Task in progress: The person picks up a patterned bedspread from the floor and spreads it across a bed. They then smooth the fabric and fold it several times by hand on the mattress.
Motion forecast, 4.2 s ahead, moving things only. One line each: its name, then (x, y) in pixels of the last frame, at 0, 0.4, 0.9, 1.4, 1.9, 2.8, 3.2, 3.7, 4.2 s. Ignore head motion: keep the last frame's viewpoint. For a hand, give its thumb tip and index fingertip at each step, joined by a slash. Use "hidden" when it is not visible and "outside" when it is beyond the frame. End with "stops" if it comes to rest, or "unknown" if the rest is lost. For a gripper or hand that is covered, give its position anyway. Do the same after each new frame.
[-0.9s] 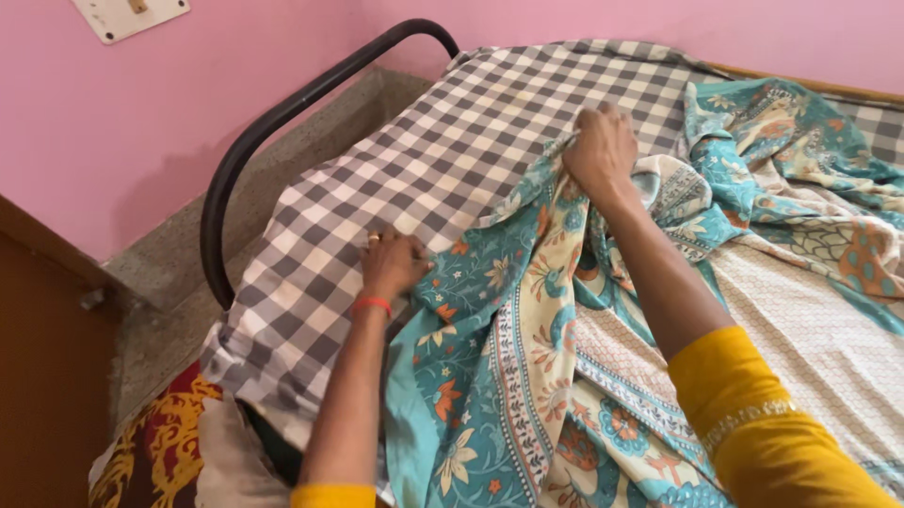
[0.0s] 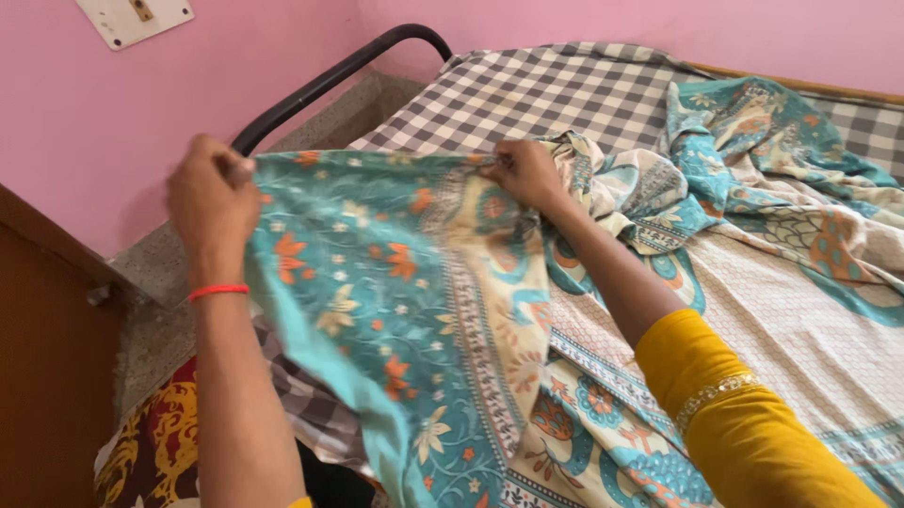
teal and cream patterned bedspread: (593, 325) (619, 344) (617, 337) (588, 339) (582, 353) (600, 371) (624, 356) (635, 379) (654, 366)
left hand: (257, 164)/(242, 167) (434, 196)/(423, 159) (332, 158)/(339, 151) (362, 176)/(333, 131) (298, 105)/(309, 113) (230, 85)/(257, 74) (333, 77)/(310, 58) (419, 94)/(421, 91) (400, 83)/(376, 87)
right hand: (478, 173)/(489, 169) (440, 170)/(446, 162) (439, 196)/(440, 185) (392, 127)/(388, 122) (470, 165)/(478, 168) (515, 179)/(538, 159) (545, 54)/(536, 55) (480, 153)/(478, 143) (610, 131)/(604, 132)

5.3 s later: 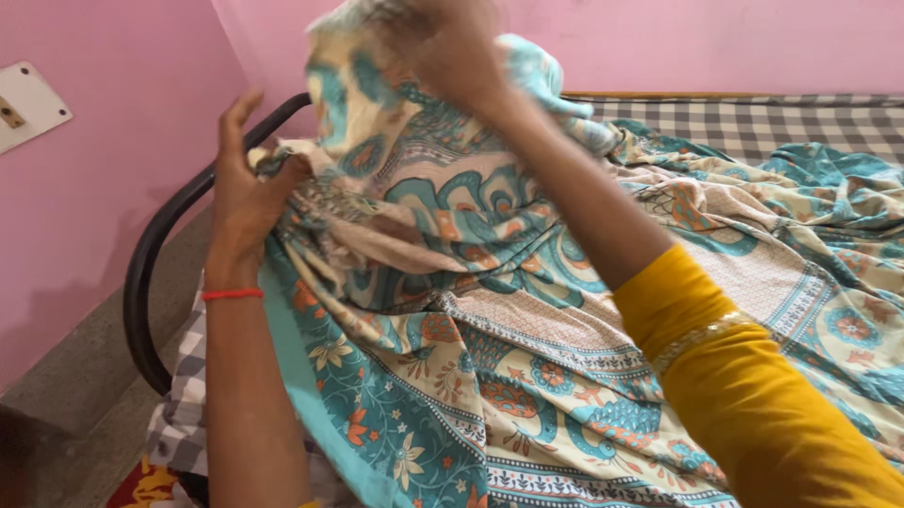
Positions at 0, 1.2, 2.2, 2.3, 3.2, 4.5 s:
teal and cream patterned bedspread: (551, 296) (554, 298) (588, 283) (585, 279) (607, 309) (646, 303)
left hand: (305, 156)/(268, 112) (304, 99)/(277, 104) (325, 58)/(310, 37) (339, 74)/(323, 47) (365, 90)/(344, 64) (484, 82)/(480, 35)
right hand: (376, 15)/(380, 10) (421, 28)/(416, 29) (462, 76)/(473, 68) (445, 21)/(450, 38) (524, 145)/(533, 140) (560, 49)/(560, 61)

